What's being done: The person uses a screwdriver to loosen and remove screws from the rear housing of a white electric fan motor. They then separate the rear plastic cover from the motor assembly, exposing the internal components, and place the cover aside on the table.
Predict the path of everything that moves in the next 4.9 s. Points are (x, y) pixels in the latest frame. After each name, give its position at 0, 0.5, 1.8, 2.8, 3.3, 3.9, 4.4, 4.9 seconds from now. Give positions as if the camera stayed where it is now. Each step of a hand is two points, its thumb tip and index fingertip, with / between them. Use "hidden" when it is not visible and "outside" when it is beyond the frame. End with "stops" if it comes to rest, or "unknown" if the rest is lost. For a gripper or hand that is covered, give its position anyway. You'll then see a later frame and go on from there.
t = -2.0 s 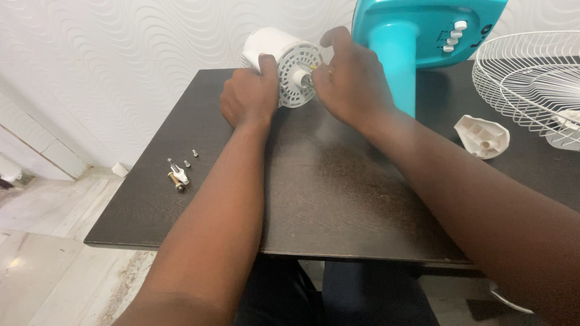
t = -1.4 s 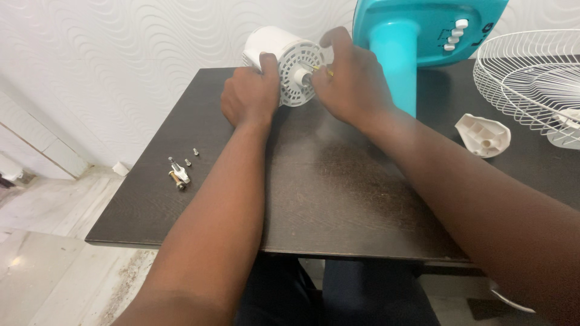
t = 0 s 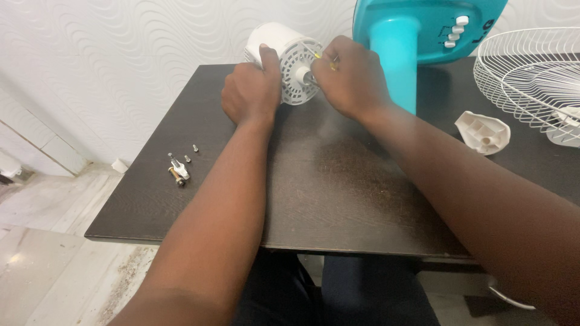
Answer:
yellow-handled screwdriver: (321, 57) (320, 51) (325, 45) stops
left hand: (266, 46)/(265, 82) (276, 47)/(267, 75) stops

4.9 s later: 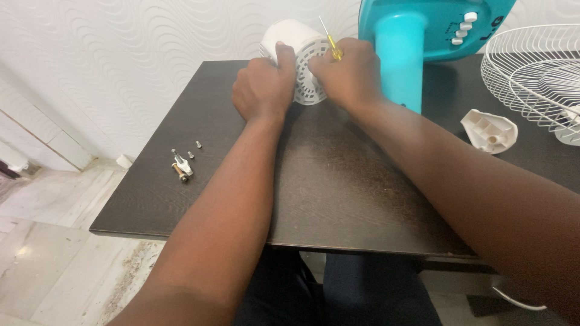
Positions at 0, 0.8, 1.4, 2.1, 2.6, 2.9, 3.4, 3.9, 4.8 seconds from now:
yellow-handled screwdriver: (332, 42) (326, 53) (329, 51) (333, 49) stops
left hand: (282, 46)/(280, 82) (280, 44)/(264, 58) (304, 46)/(305, 38) (308, 55)/(313, 44) (306, 51)/(306, 45) (287, 46)/(285, 42) (256, 95)/(248, 96) (249, 122)/(240, 127) (265, 141)/(260, 144)
right hand: (318, 61)/(329, 68) (316, 58)/(321, 62) (317, 55)/(323, 57) (318, 52)/(319, 52) (320, 54)/(322, 56) (318, 59)/(324, 59) (318, 59)/(326, 62) stops

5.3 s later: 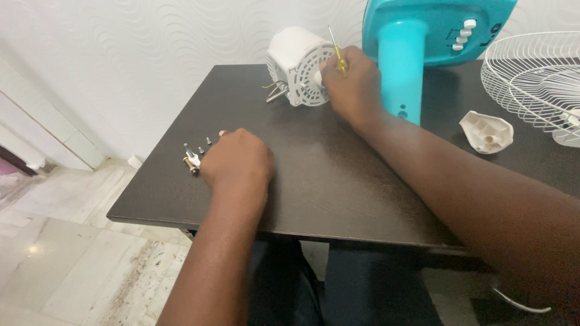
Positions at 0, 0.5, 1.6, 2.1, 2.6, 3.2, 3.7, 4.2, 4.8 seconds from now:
white fan motor: (301, 66) (301, 65) (301, 66) (298, 64) (302, 63) (304, 62) (285, 62) stops
yellow-handled screwdriver: (339, 53) (340, 52) (339, 53) (336, 57) (334, 59) (334, 56) (327, 61) (323, 64) (320, 77)
left hand: (249, 149)/(244, 154) (236, 155)/(231, 158) (232, 157)/(210, 147) (277, 57)/(261, 55) (276, 46)/(266, 54) (271, 55)/(267, 55) (250, 45)/(248, 50) (258, 47)/(241, 52) (257, 52)/(262, 77)
right hand: (325, 63)/(332, 63) (325, 63)/(333, 64) (325, 63)/(332, 63) (325, 66)/(330, 68) (325, 65)/(329, 70) (332, 63)/(325, 74) (325, 66)/(322, 78) (323, 71)/(322, 83) (323, 80)/(323, 96)

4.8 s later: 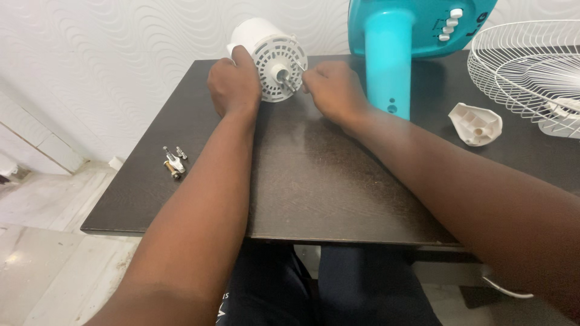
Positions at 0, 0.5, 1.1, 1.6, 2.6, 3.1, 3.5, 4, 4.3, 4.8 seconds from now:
yellow-handled screwdriver: (304, 72) (303, 75) (311, 90) (313, 91) (309, 73) (311, 74) (321, 85) (320, 83) stops
right hand: (307, 76)/(308, 93) (305, 78)/(309, 89) (305, 84)/(303, 91) (305, 80)/(300, 87) (307, 77)/(309, 81) (316, 68)/(308, 82) (309, 75)/(308, 78) (319, 71)/(309, 78) (316, 73)/(309, 77) (321, 72)/(311, 75)

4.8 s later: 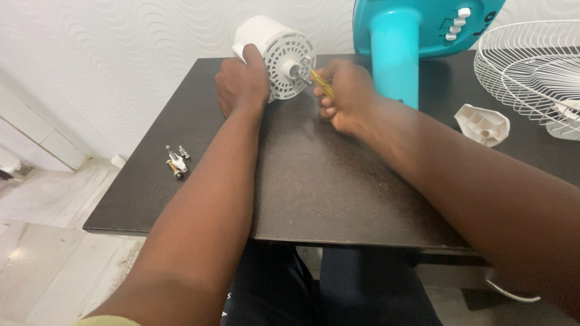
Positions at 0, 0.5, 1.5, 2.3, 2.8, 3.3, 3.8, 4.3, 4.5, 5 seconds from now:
yellow-handled screwdriver: (320, 81) (322, 83) (315, 69) (315, 70) (315, 72) (322, 79) (325, 83) (327, 92) stops
right hand: (324, 72)/(314, 75) (322, 71)/(309, 74) (319, 70)/(328, 47) (312, 75)/(318, 61) (319, 66)/(320, 61) (325, 72)/(319, 74) (319, 66)/(313, 72) (315, 74)/(310, 73) (314, 68)/(308, 74) (314, 68)/(309, 78)

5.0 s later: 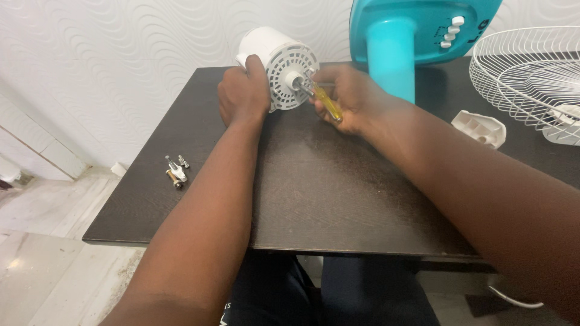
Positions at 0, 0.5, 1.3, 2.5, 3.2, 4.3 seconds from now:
yellow-handled screwdriver: (324, 99) (330, 92) (326, 98) (337, 109) (336, 115) (330, 99)
right hand: (313, 76)/(308, 85) (318, 75)/(313, 81) (309, 80)/(306, 89) (317, 76)/(316, 78) (326, 64)/(307, 90) (312, 83)/(311, 88)

